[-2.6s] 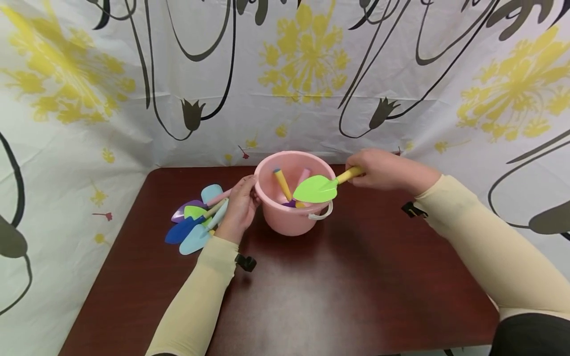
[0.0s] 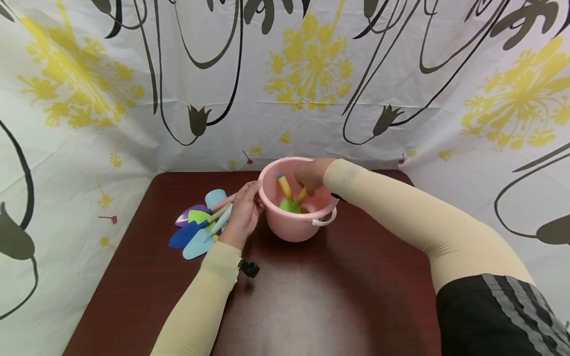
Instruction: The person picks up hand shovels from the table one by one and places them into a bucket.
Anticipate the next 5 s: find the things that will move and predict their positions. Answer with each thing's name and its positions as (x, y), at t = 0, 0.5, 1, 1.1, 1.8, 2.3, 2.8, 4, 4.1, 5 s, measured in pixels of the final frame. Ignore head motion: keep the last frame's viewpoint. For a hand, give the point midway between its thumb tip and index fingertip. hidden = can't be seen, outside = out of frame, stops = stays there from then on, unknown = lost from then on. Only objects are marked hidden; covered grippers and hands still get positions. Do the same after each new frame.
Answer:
green leaf-shaped shovel with yellow handle: (296, 202) (299, 205) (301, 205) (303, 204) (308, 200) stops
left hand: (266, 182) (266, 183) (266, 183) (266, 183) (266, 182) (266, 183) (267, 183) (264, 184) (262, 184) (232, 199)
right hand: (315, 193) (318, 202) (308, 200) (304, 199) (323, 167) (336, 169) stops

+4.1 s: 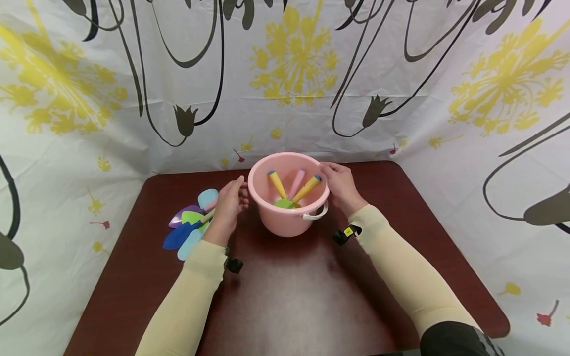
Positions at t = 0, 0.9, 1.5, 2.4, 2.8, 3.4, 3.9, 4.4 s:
light blue pointed trowel: (197, 236) (197, 236) (209, 234) (205, 239) (209, 229) (227, 205) (247, 180) (272, 166)
left hand: (251, 181) (222, 198) (227, 210) (222, 208) (219, 201) (226, 182) (237, 156) (262, 144)

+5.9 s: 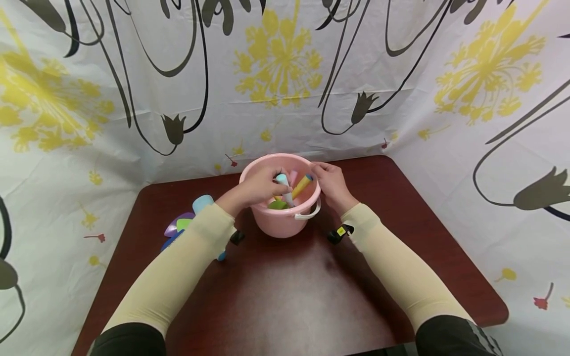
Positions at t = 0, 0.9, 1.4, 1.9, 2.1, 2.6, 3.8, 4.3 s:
light blue pointed trowel: (287, 192) (277, 202) (270, 204) (269, 197) stops
dark blue shovel with wooden handle: (170, 241) (170, 241) (170, 241) (170, 241) (170, 241) (170, 241) (203, 224) (203, 224)
left hand: (294, 188) (283, 191) (283, 192) (280, 184) (271, 177) (243, 186) (219, 214) (220, 215)

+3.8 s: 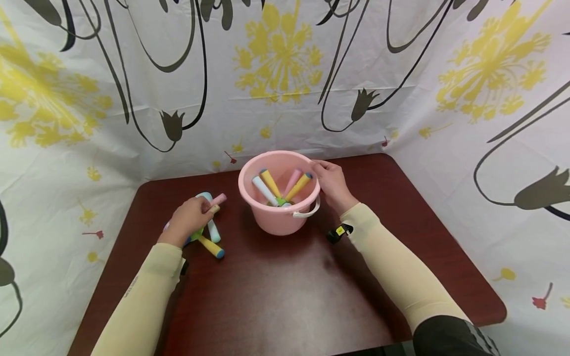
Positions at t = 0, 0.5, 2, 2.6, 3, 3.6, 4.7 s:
dark blue shovel with wooden handle: (200, 222) (201, 222) (180, 236) (190, 228) (198, 222) (213, 202) (270, 186)
left hand: (218, 212) (219, 212) (202, 205) (194, 199) (195, 196) (193, 176) (263, 169)

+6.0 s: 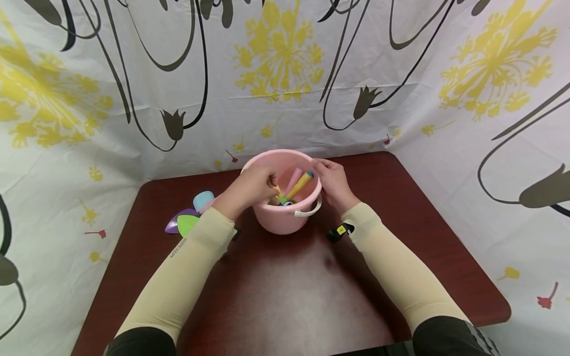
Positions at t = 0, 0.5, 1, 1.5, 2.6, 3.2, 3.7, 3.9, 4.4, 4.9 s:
dark blue shovel with wooden handle: (280, 204) (264, 198) stops
purple shovel with pink handle: (192, 212) (192, 212) (192, 212) (192, 212) (192, 212) (214, 198) (214, 198) (213, 197) (209, 194) (199, 187)
left hand: (280, 191) (276, 183) (257, 173) (238, 185) (221, 199) (228, 193) (229, 199) (227, 199) (224, 195) (213, 185)

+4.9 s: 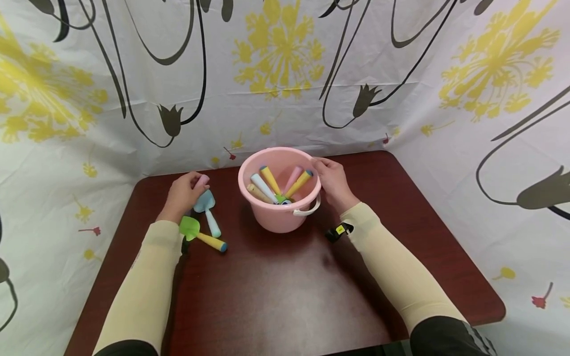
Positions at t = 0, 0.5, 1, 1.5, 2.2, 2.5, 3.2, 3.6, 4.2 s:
purple shovel with pink handle: (199, 186) (186, 188) (179, 189) (174, 189) (177, 183) (185, 179) (218, 169) (252, 157) (281, 170)
left hand: (211, 182) (198, 174) (187, 168) (180, 165) (176, 162) (177, 153) (207, 130) (244, 118) (286, 136)

